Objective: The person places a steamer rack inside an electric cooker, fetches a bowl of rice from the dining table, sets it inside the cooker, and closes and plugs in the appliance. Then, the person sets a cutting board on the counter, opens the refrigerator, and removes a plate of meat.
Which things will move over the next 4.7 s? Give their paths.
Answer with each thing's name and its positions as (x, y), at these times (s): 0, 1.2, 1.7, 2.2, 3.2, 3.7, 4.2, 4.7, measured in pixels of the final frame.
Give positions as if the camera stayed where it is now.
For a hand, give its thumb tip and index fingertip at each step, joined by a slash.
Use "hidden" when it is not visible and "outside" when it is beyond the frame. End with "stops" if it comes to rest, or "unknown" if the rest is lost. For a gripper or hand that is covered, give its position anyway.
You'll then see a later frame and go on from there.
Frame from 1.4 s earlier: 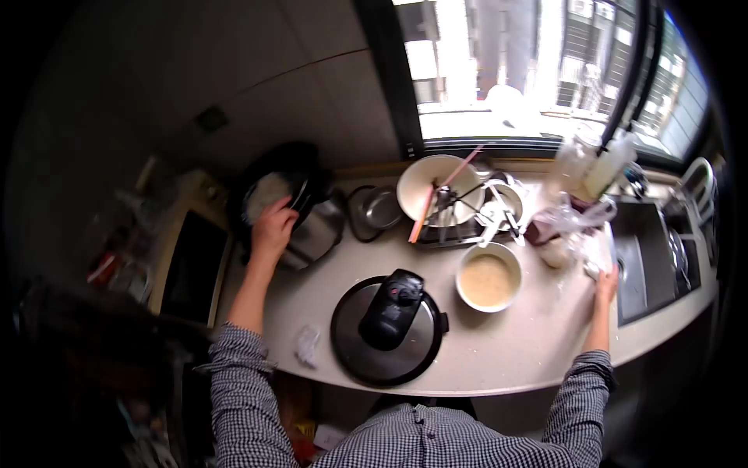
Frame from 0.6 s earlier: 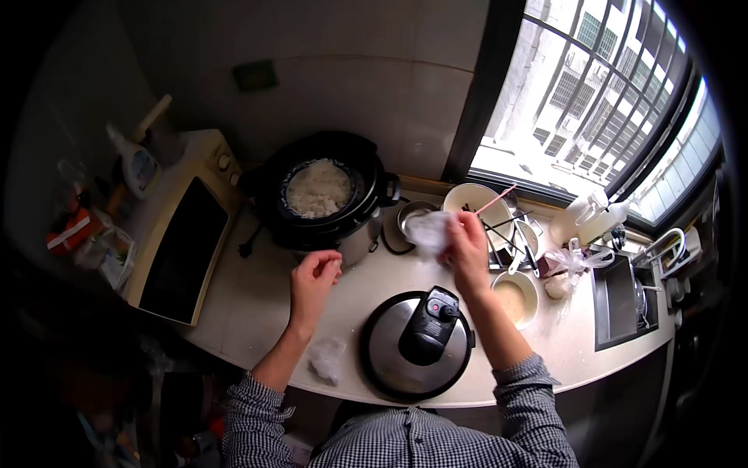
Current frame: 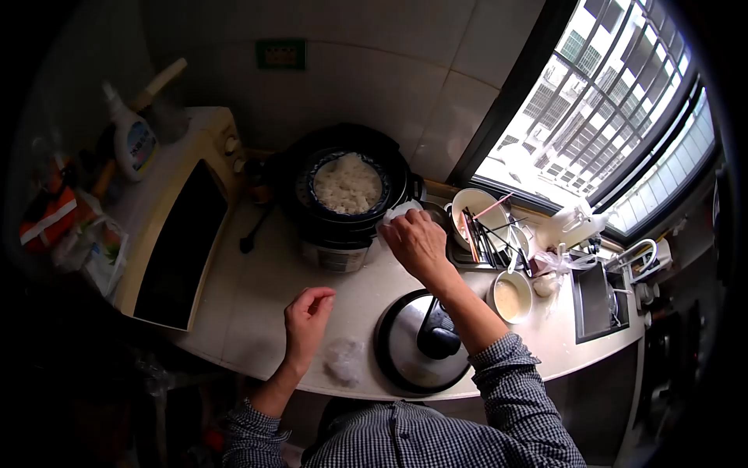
white crumpled tissue: (397, 214) (394, 232) (405, 272) (395, 211) (515, 306) (544, 331) stops
steel and black cooker lid: (425, 340) (425, 340) (425, 340) (425, 340) (425, 340) (425, 340) (427, 339) (420, 317)
left hand: (328, 297)/(330, 293) (323, 323)/(324, 317) (404, 273)/(401, 261) (401, 227)/(401, 221) (492, 329)/(494, 324) (479, 351)/(478, 339) (351, 351)/(346, 350) (288, 316)/(289, 318)
right hand: (387, 229)/(398, 228) (403, 222)/(397, 228) (411, 272)/(406, 272) (418, 279)/(409, 265) (491, 317)/(476, 307) (550, 333)/(554, 329) (441, 358)/(455, 330) (449, 321)/(463, 295)

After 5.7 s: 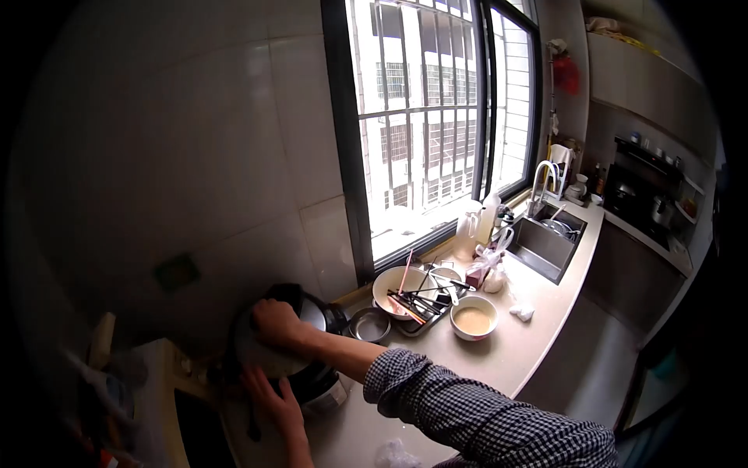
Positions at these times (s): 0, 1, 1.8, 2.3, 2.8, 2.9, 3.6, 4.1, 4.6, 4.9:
crumpled clear plastic wrap: (397, 454) (397, 454) (397, 454) (397, 454) (397, 454) (397, 454) (397, 454) (397, 454) (419, 421) (421, 396)
black power plug: (254, 432) (254, 432) (187, 365) (178, 284) (181, 278) (180, 276) (183, 276) (193, 276) stops
left hand: (282, 381)/(256, 368) (262, 432)/(245, 437) (196, 359)/(185, 362) (182, 288)/(178, 292) (182, 283)/(181, 287) (179, 280)/(180, 285) (192, 287)/(190, 289) (359, 448)/(346, 440) (436, 422)/(424, 411) (311, 402)/(299, 398)
right hand: (262, 329)/(262, 316) (263, 333)/(254, 316) (265, 335)/(254, 316) (264, 334)/(252, 316) (264, 333)/(254, 315) (264, 332)/(254, 314) (265, 333)/(254, 316) (281, 349)/(265, 319) (424, 413)/(415, 408) (434, 407)/(428, 386)

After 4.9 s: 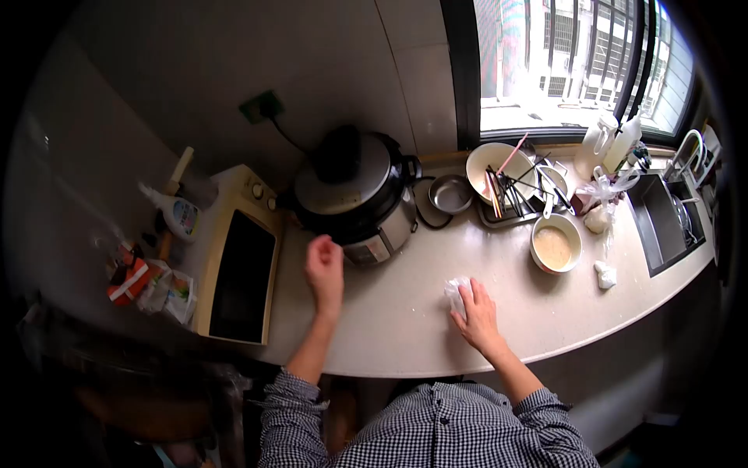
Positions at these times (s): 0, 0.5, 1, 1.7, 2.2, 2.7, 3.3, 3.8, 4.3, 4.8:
crumpled clear plastic wrap: (457, 295) (449, 310) (447, 310) (451, 310) (511, 333) (600, 371) (641, 316) (658, 278) (703, 286) hidden
black power plug: (268, 109) (267, 108) (261, 104) (276, 109) (293, 116) hidden hidden hidden hidden hidden
white bowl of beige liquid: (555, 245) (555, 245) (555, 245) (555, 245) (555, 245) (561, 246) (551, 247) (536, 262) stops
left hand: (336, 248)/(329, 240) (266, 112)/(257, 112) (265, 106)/(260, 106) (382, 152)/(382, 134) (489, 313)/(490, 293) (554, 262)/(540, 253) (544, 270)/(533, 256) (621, 280)/(614, 279) (705, 286)/(704, 282) unknown
right hand: (456, 315)/(463, 289) (444, 333)/(449, 314) (443, 332)/(448, 313) (448, 331)/(452, 317) (518, 343)/(516, 336) (611, 378)/(606, 372) (652, 314)/(648, 314) (665, 278)/(662, 277) (706, 294)/(710, 280) unknown

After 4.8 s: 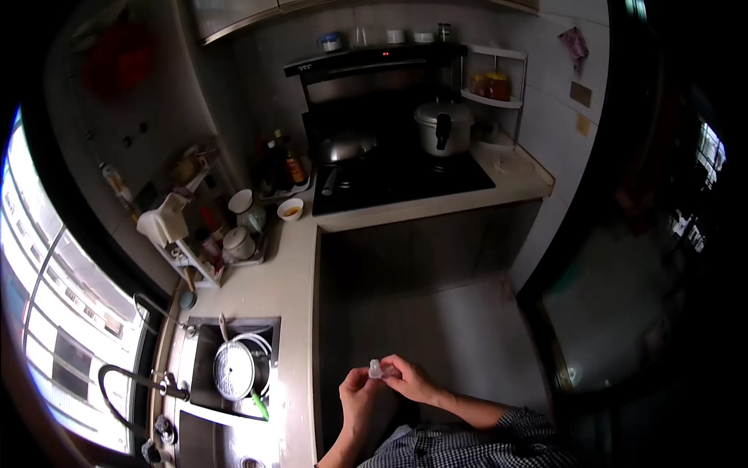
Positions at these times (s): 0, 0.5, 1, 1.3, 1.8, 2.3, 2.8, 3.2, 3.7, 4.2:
crumpled clear plastic wrap: (378, 370) (388, 142) (369, 30) (358, 23) hidden hidden hidden hidden hidden hidden
left hand: (376, 376)/(375, 372) (359, 212)/(359, 209) (367, 74)/(363, 63) (359, 60)/(356, 50) (330, 80)/(326, 72) (300, 135)/(288, 131) (302, 389)/(291, 396) outside outside unknown
right hand: (383, 379)/(382, 365) (403, 150)/(399, 141) (377, 42)/(376, 33) (361, 29)/(361, 19) (356, 30)/(358, 16) (328, 47)/(326, 38) (283, 261)/(270, 259) (296, 444)/(284, 446) outside unknown

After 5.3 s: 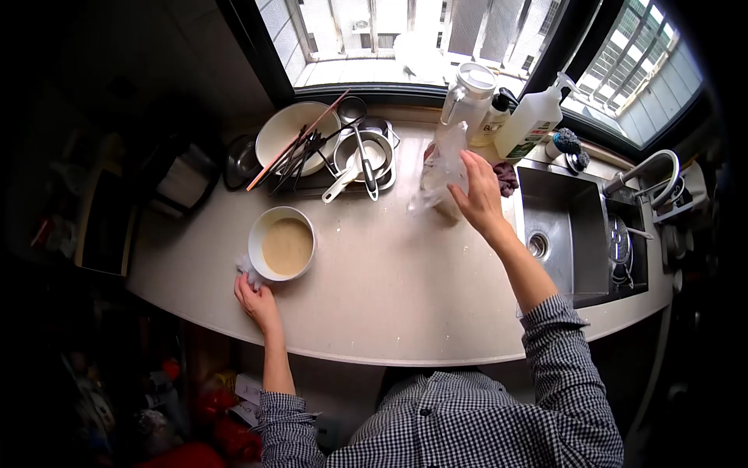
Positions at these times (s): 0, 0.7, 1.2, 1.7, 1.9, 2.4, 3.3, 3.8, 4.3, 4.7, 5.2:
white crumpled tissue: (248, 271) (266, 285) stops
white bowl of beige liquid: (282, 243) (282, 243) (282, 243) (282, 243) (282, 243) (263, 232) stops
dark cabinet door: hidden (410, 352) (425, 381) (463, 385) stops
round wooden cutting board: hidden hidden hidden (50, 309) (50, 309) (50, 309) (47, 295) hidden (49, 326) (122, 348) (409, 405)
left hand: (257, 286)/(245, 274) (285, 329)/(267, 314) (340, 381)/(341, 369) (233, 356)/(230, 343) (212, 345)/(209, 333) (160, 339)/(159, 333) (78, 330)/(75, 313) (72, 327)/(75, 315) (105, 312)/(115, 301) (179, 348)/(197, 338) (319, 371)/(333, 358)
right hand: (458, 181)/(465, 155) (409, 353)/(403, 346) (424, 405)/(428, 402) (386, 393)/(400, 384) (314, 303)/(328, 285) (286, 236)/(295, 227) unknown

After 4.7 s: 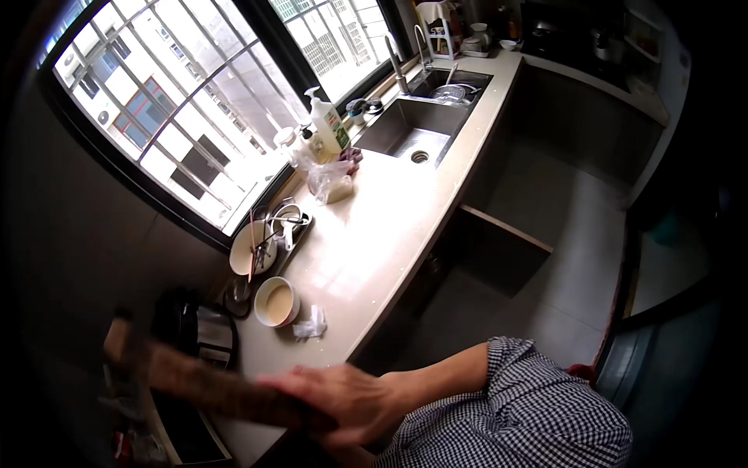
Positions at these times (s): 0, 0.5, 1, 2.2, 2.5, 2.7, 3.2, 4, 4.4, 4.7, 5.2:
round wooden cutting board: (216, 386) (419, 239) (424, 212) (420, 201) (420, 201) (420, 201) (431, 190) (463, 162) (461, 151) stops
purple dishcloth: (351, 158) (351, 158) (351, 158) (351, 158) (351, 158) (351, 158) (351, 158) (349, 144) (371, 105) (387, 125) (357, 167)
left hand: (275, 387)/(283, 369) (365, 298)/(370, 292) (381, 240)/(372, 244) (465, 287)/(459, 287) (417, 263)/(409, 263) (379, 238)/(370, 238) (362, 174)/(355, 174) (356, 140)/(357, 143) (352, 102)/(352, 102) (381, 122)/(382, 125) (360, 185)/(355, 188)
right hand: (315, 433)/(270, 369) (475, 243)/(484, 209) (478, 211)/(483, 205) (529, 243)/(529, 241) (510, 238)/(508, 241) (491, 207)/(487, 216) (482, 158)/(475, 165) (496, 114)/(493, 121) (488, 107)/(488, 99) (393, 124)/(377, 109) (387, 159)/(382, 154)

